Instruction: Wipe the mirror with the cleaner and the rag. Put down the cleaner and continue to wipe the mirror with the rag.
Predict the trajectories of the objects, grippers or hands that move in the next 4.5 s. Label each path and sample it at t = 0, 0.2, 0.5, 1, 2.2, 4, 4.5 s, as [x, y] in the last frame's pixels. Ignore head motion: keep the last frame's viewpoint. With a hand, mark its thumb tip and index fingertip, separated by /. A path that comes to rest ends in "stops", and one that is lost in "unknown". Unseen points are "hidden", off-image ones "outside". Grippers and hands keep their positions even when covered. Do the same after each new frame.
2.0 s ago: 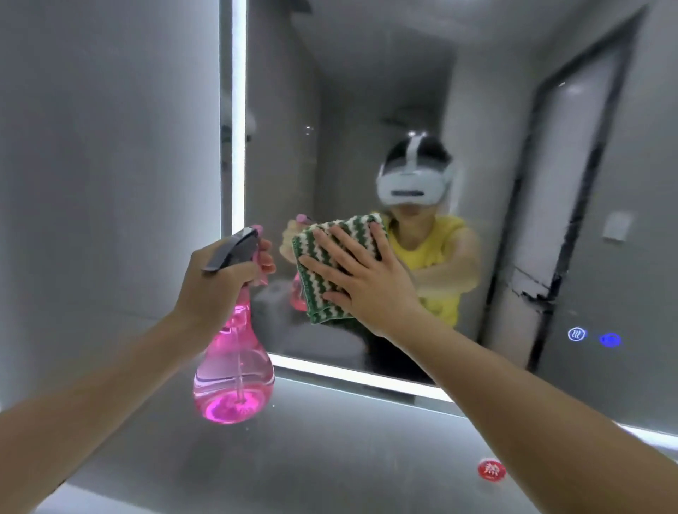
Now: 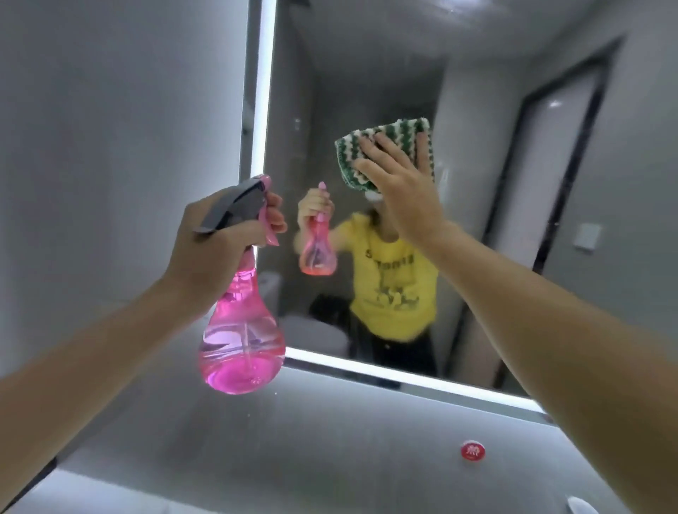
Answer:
pink spray bottle: hidden [249, 354] [319, 512] outside outside outside outside
green and white striped rag: [386, 156] [416, 230] [457, 385] outside outside hidden hidden
right hand: [388, 193]/[359, 163] [419, 251]/[395, 230] [493, 423]/[461, 380] outside outside outside outside/[271, 464]

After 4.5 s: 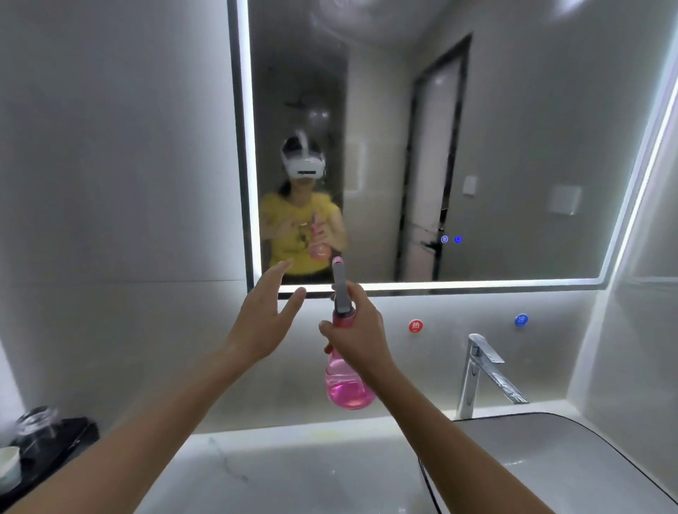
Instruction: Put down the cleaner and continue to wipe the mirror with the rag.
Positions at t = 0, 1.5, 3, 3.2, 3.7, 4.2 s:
pink spray bottle: [346, 358] [342, 230] [429, 375] [465, 365] [555, 327] [610, 343]
left hand: [304, 287]/[293, 256] [290, 164]/[280, 144] [354, 298]/[343, 276] [389, 299]/[375, 277] [465, 269]/[449, 250] [526, 265]/[511, 246]
right hand: [324, 326]/[330, 294] [318, 197]/[322, 186] [413, 346]/[416, 332] [446, 341]/[450, 322] [538, 301]/[526, 278] [580, 317]/[587, 302]

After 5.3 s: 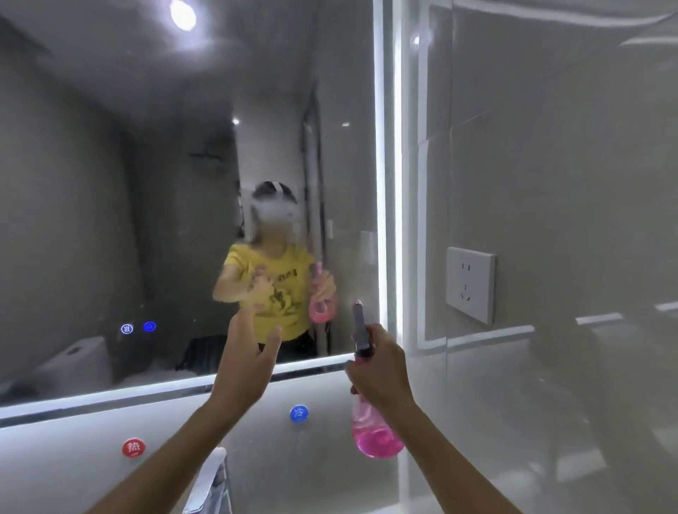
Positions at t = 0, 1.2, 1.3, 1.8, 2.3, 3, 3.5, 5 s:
pink spray bottle: [374, 408] [362, 159] [354, 166] [235, 183] [136, 215] [258, 446] outside outside
left hand: [279, 324]/[268, 298] [262, 111]/[261, 81] [258, 113]/[257, 88] [90, 97]/[79, 58] outside [84, 318]/[82, 289] outside outside
right hand: [358, 363]/[351, 344] [346, 108]/[347, 90] [332, 121]/[334, 103] [193, 129]/[192, 115] [82, 167]/[79, 150] [235, 405]/[228, 386] [120, 505]/[113, 458] outside

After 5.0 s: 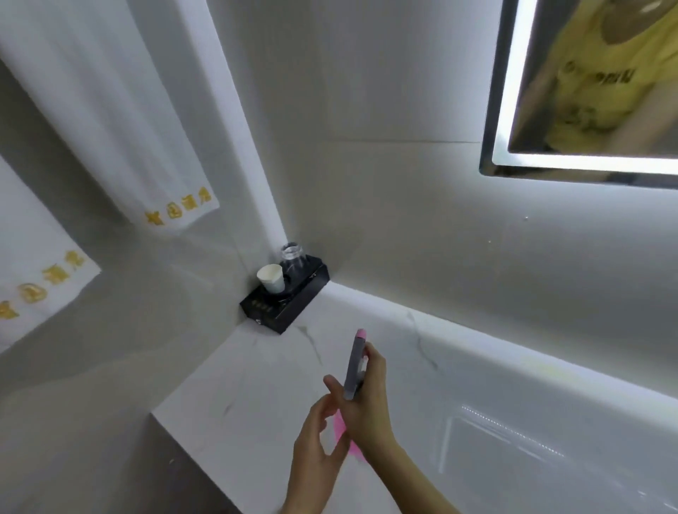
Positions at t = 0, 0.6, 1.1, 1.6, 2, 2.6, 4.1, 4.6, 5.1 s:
pink spray bottle: [350, 419] [309, 397] [302, 398] [315, 399] stops
left hand: [351, 431]/[343, 401] [307, 397]/[312, 395] [301, 402]/[303, 394] [297, 418]/[300, 404] outside/[420, 495] outside outside outside outside

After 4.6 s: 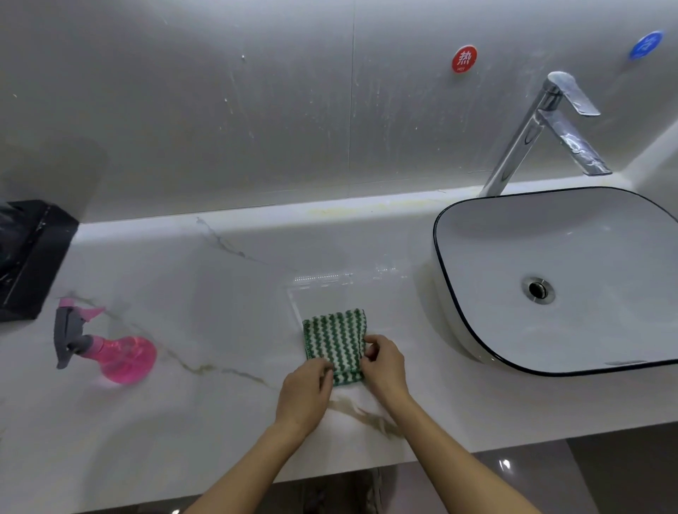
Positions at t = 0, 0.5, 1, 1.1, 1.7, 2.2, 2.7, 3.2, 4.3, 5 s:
green and white striped rag: [336, 346] [317, 350] [337, 341] [330, 353] [326, 364] [351, 267] outside outside outside outside
left hand: [329, 367]/[333, 359] [324, 345]/[326, 344] [337, 334]/[332, 322] [323, 353]/[317, 336] [320, 365]/[318, 346] [329, 256]/[331, 247] outside outside outside outside
right hand: [368, 358]/[362, 340] [325, 385]/[313, 369] [339, 346]/[339, 331] [342, 358]/[343, 333] [314, 389]/[316, 336] [344, 257]/[335, 252] outside outside outside outside

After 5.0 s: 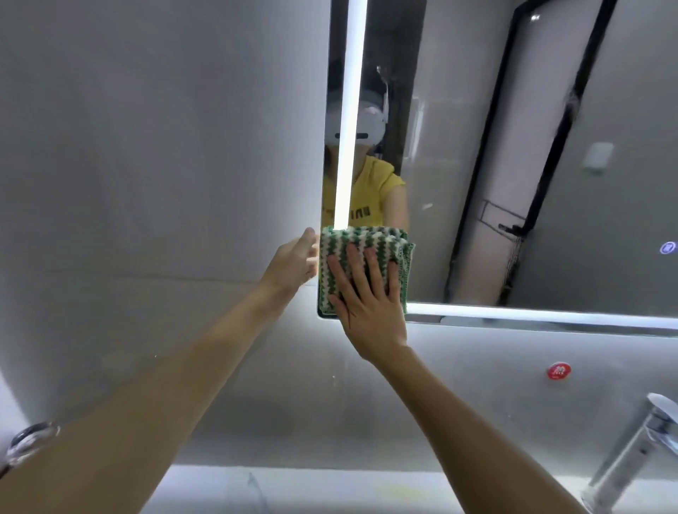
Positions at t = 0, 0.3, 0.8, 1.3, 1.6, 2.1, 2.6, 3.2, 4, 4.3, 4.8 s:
green and white striped rag: [364, 271] [353, 296] [394, 290] [557, 280] [568, 286] [412, 293] [411, 192] [577, 277] outside [658, 294] [577, 235]
left hand: [312, 223]/[330, 238] [307, 267]/[334, 279] [349, 304]/[350, 280] [485, 316]/[460, 291] [481, 324]/[466, 296] [328, 324]/[311, 290] [378, 260]/[355, 217] [471, 315]/[458, 269] [575, 295]/[551, 255] [560, 305]/[552, 262] [492, 267]/[480, 225]
right hand: [335, 290]/[339, 252] [326, 318]/[329, 282] [374, 315]/[369, 284] [530, 304]/[532, 272] [535, 307]/[538, 273] [381, 319]/[383, 286] [384, 215]/[376, 178] [530, 291]/[557, 259] [654, 305]/outside [612, 308]/[632, 275] [529, 252]/[555, 211]

